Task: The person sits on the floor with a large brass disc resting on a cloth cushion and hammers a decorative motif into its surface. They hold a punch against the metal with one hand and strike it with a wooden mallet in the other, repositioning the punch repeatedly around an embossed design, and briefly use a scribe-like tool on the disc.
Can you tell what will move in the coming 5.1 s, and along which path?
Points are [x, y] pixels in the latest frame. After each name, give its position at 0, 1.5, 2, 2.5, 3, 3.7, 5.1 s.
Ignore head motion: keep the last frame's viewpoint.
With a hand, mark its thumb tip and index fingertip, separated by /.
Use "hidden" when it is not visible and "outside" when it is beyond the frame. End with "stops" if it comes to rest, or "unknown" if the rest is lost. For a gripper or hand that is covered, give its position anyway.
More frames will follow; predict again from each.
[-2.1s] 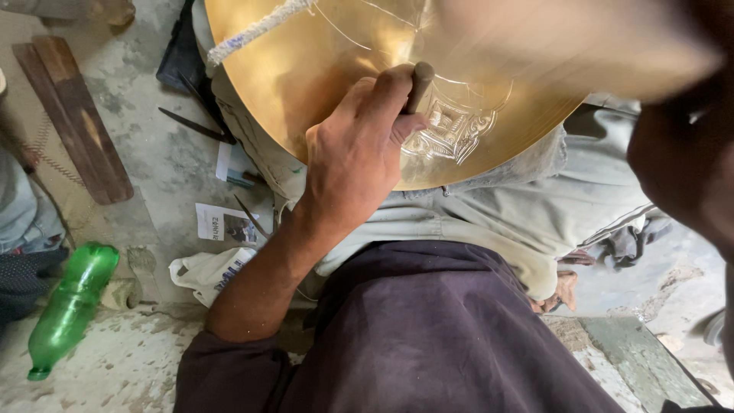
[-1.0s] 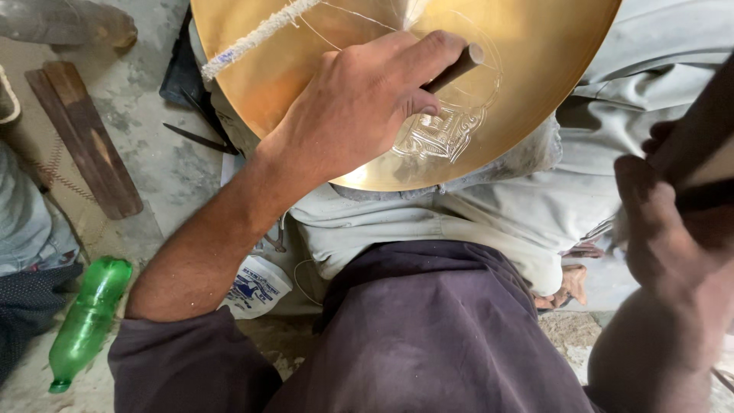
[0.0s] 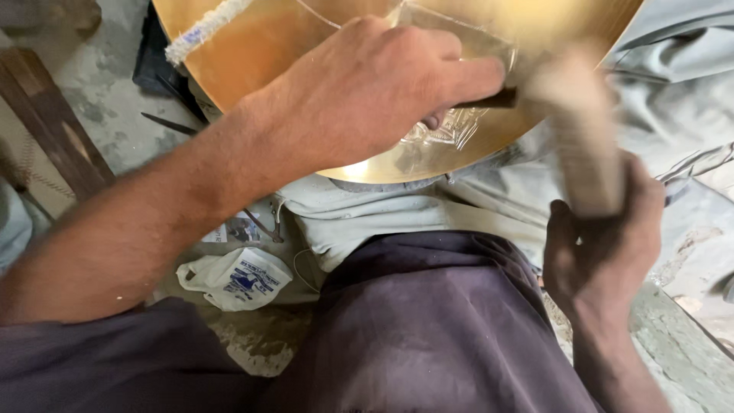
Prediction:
metal punch: [482, 101] outside outside [447, 19] [445, 17] [443, 14] outside
wooden mallet block: [585, 143] outside outside outside [496, 8] outside outside
left hand: [442, 70]/[473, 67] [468, 2]/outside [508, 7]/outside [468, 27]/[441, 14] [433, 71]/[415, 73] [482, 25]/[443, 24] [494, 10]/outside
right hand: [555, 211]/[623, 169] [712, 111]/outside outside unknown

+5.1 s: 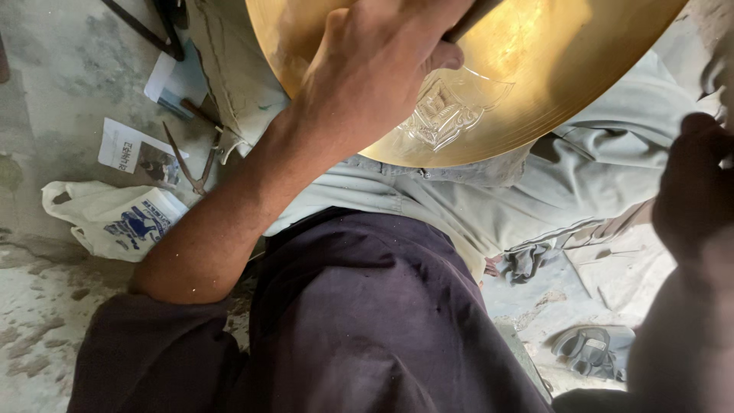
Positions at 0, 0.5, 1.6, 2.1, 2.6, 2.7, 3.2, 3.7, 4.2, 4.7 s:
metal punch: [468, 21] [438, 15] [489, 59] [487, 53] [480, 30] [484, 32] [427, 43] [397, 34] [400, 10] [477, 42]
wooden mallet block: [723, 80] outside [702, 104] [617, 77] [663, 58] [670, 136] [597, 34] outside [650, 7] [702, 57]
left hand: [466, 50]/outside [450, 42]/outside [461, 56]/[488, 35] [455, 56]/[477, 26] [461, 47]/outside [459, 57]/[482, 19] [443, 53]/[429, 21] [427, 50]/[398, 35] [418, 44]/outside [447, 49]/[473, 17]
right hand: [668, 144]/[683, 142] [700, 103]/[710, 93] [665, 143]/[668, 122] [681, 149]/[684, 120] [639, 115]/[654, 96] [633, 119]/[636, 113] [680, 94]/[677, 106] [719, 88]/[697, 81] [699, 98]/[694, 63] [653, 116]/[662, 91]

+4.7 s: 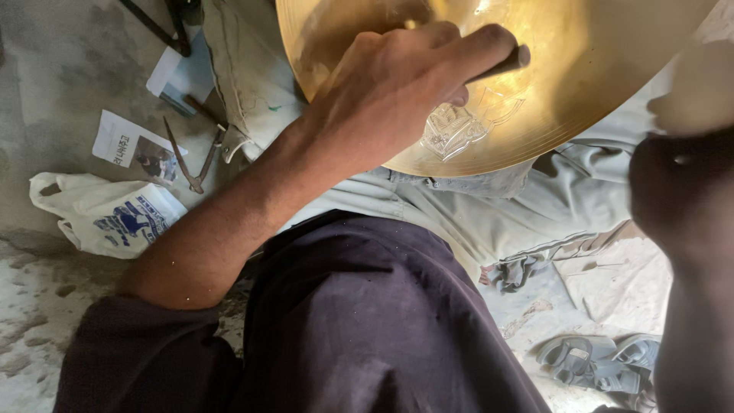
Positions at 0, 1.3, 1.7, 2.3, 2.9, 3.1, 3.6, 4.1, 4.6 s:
metal punch: [497, 67] [394, 80] [442, 80] [497, 116] [463, 58] [461, 60] [407, 66] [427, 70] [463, 117]
wooden mallet block: [700, 92] [624, 45] [590, 79] [566, 146] outside outside [592, 101] [620, 49] [552, 152]
left hand: [467, 71]/[495, 43] [429, 91]/[401, 68] [458, 96]/[453, 53] [452, 98]/[479, 89] [455, 80]/[476, 35] [455, 84]/[474, 39] [424, 88]/[407, 56] [434, 99]/[428, 59] [420, 99]/[462, 96]
right hand: [652, 143]/[662, 121] [685, 118]/[683, 92] [679, 140]/[678, 113] [585, 181]/[612, 166] [668, 141]/[702, 99] [682, 124]/outside [659, 132]/[675, 108] [662, 134]/[680, 83] [575, 201]/[602, 166]

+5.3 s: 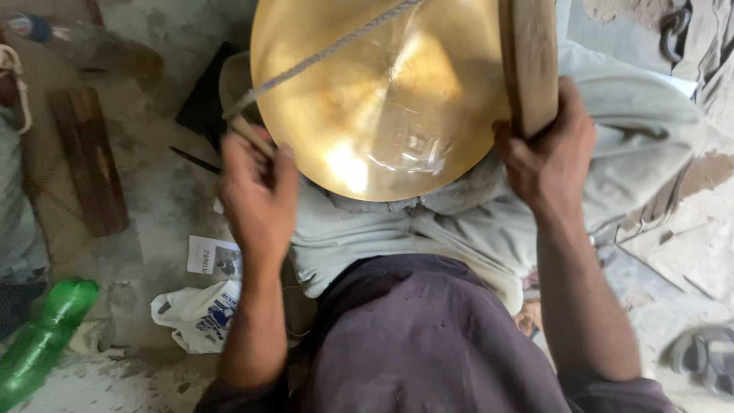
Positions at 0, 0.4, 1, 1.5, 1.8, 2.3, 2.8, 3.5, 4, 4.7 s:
metal punch: [255, 139] [289, 190] [435, 75] [463, 98] [474, 138] [462, 102] [457, 100] [449, 97] [422, 90] [419, 93]
wooden mallet block: [531, 69] [577, 47] [592, 106] [549, 129] [502, 193] [513, 159] [518, 138] [595, 157] [516, 97] [516, 123]
large brass disc: [390, 78] [392, 77] [381, 60] stops
left hand: [289, 152]/[273, 148] [315, 191]/[299, 191] [441, 96]/[438, 50] [444, 105]/[469, 85] [449, 118]/[464, 122] [441, 114]/[467, 90] [438, 97]/[464, 88] [433, 114]/[454, 81] [426, 113]/[426, 78] [426, 113]/[423, 82]
right hand: [504, 127]/[534, 102] [534, 81]/[570, 49] [576, 164]/[607, 131] [565, 180]/[581, 139] [510, 224]/[539, 198] [518, 208]/[543, 175] [539, 179]/[570, 142] [552, 179]/[590, 127] [574, 140]/[581, 96] [575, 156]/[573, 110]

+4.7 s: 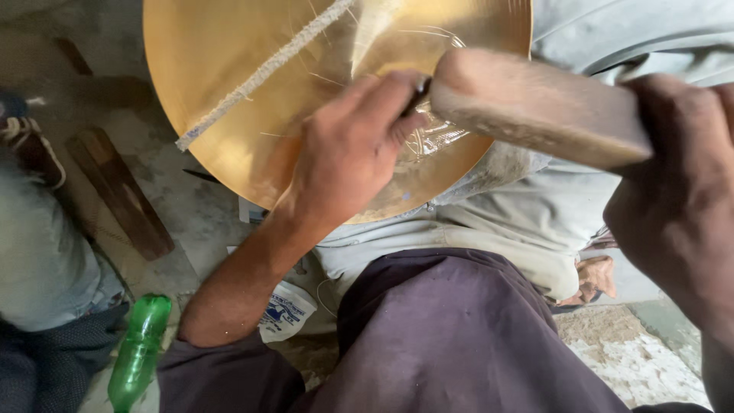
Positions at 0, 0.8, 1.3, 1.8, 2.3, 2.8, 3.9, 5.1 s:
metal punch: [415, 99] [458, 119] [468, 165] [439, 110] [451, 127] [482, 143] [407, 111] [419, 101]
wooden mallet block: [556, 111] [658, 143] [596, 221] [589, 111] [560, 130] [578, 185] [516, 54] [573, 46]
left hand: [429, 120]/[417, 85] [436, 129]/[465, 104] [437, 151]/[460, 149] [436, 141]/[427, 104] [443, 147]/[452, 117] [446, 142]/[468, 129] [426, 120]/[402, 96] [438, 122]/[411, 91]
right hand: [651, 145]/[644, 89] [595, 177]/[629, 144] [551, 240]/[604, 215] [608, 172]/[635, 114] [601, 179]/[621, 131] [571, 232]/[601, 189] [624, 70]/[599, 35] [673, 53]/[654, 13]

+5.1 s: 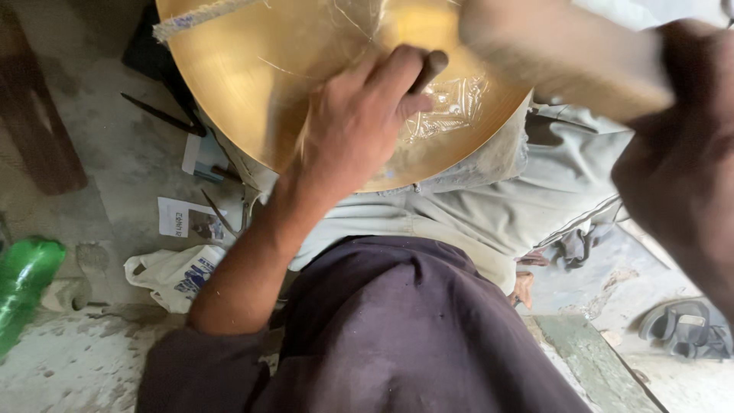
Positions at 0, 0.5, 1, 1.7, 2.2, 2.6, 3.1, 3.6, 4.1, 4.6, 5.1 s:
metal punch: [424, 75] [457, 82] [447, 102] [418, 83] [439, 91] [372, 112] [401, 80] [461, 122] [471, 110] [470, 126] [398, 96]
wooden mallet block: [579, 60] [560, 91] [555, 105] [583, 98] [648, 83] [489, 61] [680, 51] [552, 142] [553, 153] [606, 158] [609, 64]
left hand: [436, 103]/[420, 62] [447, 94]/[453, 63] [438, 109]/[446, 81] [433, 115]/[426, 76] [429, 111]/[428, 80] [407, 111]/[381, 97] [421, 106]/[399, 73] [443, 126]/[461, 106] [450, 120]/[471, 110] [437, 116]/[465, 102] [422, 110]/[407, 78]
right hand: [654, 90]/[659, 45] [623, 156]/[619, 123] [601, 154]/[600, 127] [645, 141]/[631, 114] [625, 118]/[624, 107] [623, 116]/[624, 101] [647, 100]/[647, 79] [595, 185]/[612, 161] [562, 198]/[581, 174] [590, 179]/[618, 150] [607, 125]/[579, 62]

